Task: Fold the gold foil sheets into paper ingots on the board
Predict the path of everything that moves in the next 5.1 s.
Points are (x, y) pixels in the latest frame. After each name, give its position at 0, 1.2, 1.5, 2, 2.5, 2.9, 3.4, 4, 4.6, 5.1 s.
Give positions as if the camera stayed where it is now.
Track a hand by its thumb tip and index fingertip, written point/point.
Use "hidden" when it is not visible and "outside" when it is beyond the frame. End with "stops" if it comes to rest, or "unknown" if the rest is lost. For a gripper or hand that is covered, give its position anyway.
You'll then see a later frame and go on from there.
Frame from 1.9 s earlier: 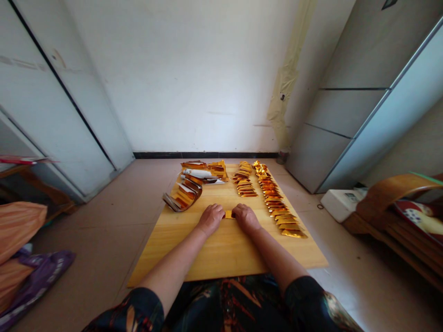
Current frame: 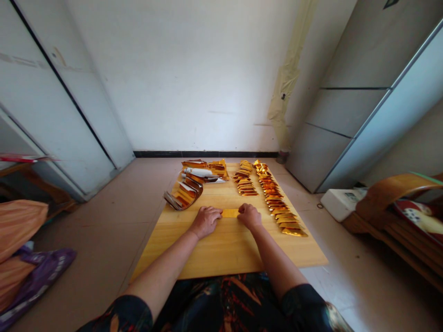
left hand: (215, 219)/(222, 220) (223, 215)/(221, 214) (218, 215)/(220, 213) (220, 215)/(220, 207) (217, 216)/(220, 212) (217, 217)/(221, 212) (216, 218)/(221, 220) (216, 217)/(223, 212) (216, 219)/(224, 217) (216, 220)/(224, 206)
right hand: (243, 216)/(240, 212) (235, 216)/(230, 213) (235, 216)/(231, 214) (234, 218)/(228, 207) (241, 216)/(235, 208) (240, 216)/(236, 216) (237, 220)/(233, 206) (239, 218)/(236, 218) (240, 220)/(233, 216) (238, 221)/(232, 209)

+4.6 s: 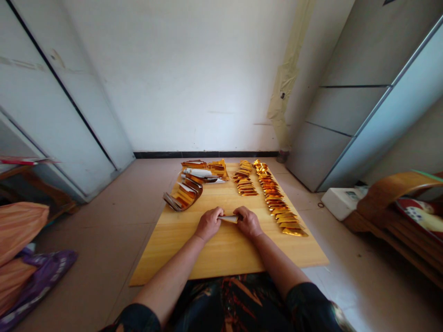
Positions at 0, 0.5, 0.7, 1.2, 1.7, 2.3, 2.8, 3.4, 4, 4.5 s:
left hand: (216, 220)/(224, 217) (216, 220)/(224, 207) (216, 219)/(225, 207) (221, 218)/(223, 219) (222, 222)/(222, 221) (221, 221)/(222, 217) (221, 222)/(222, 215) (220, 222)/(221, 214) (216, 213)/(221, 210) (213, 212)/(216, 205)

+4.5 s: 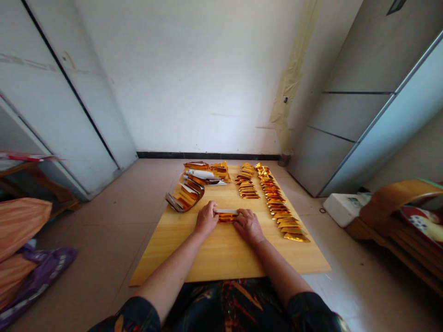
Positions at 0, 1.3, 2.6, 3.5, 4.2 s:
left hand: (214, 214)/(218, 206) (217, 216)/(218, 218) (217, 216)/(215, 219) (221, 218)/(222, 223) (215, 225)/(223, 223)
right hand: (235, 221)/(233, 221) (236, 219)/(235, 221) (239, 217)/(239, 219) (234, 218)/(233, 218) (224, 219)/(231, 214)

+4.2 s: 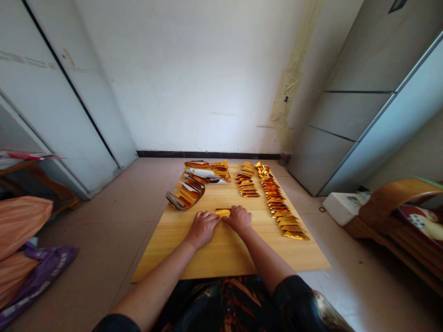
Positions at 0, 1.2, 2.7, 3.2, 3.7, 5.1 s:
right hand: (224, 217)/(231, 213) (248, 215)/(245, 214) (240, 225)/(236, 223) (247, 224)/(243, 224) (240, 220)/(238, 213) (240, 224)/(233, 222)

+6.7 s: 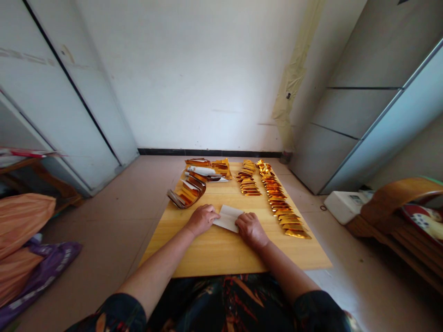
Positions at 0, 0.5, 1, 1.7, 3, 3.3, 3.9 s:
left hand: (214, 216)/(220, 219) (225, 221)/(220, 222) (225, 226)/(230, 227) (225, 226)/(228, 228) (223, 229)/(231, 227) stops
right hand: (238, 224)/(237, 228) (237, 228)/(237, 231) (245, 218)/(239, 209) (233, 223)/(230, 220) (241, 224)/(236, 224) (240, 221)/(236, 219) (239, 218)/(238, 220)

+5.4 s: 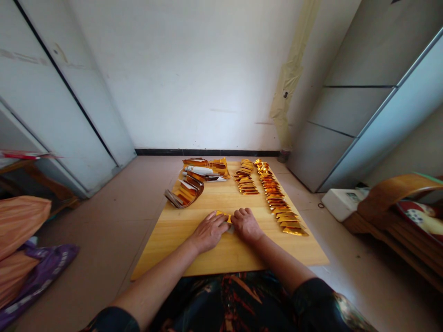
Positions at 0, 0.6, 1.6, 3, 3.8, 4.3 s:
right hand: (233, 222)/(233, 223) (232, 222)/(233, 223) (238, 228)/(234, 226) (235, 232)/(235, 225) (235, 232)/(234, 222) (235, 226)/(234, 227)

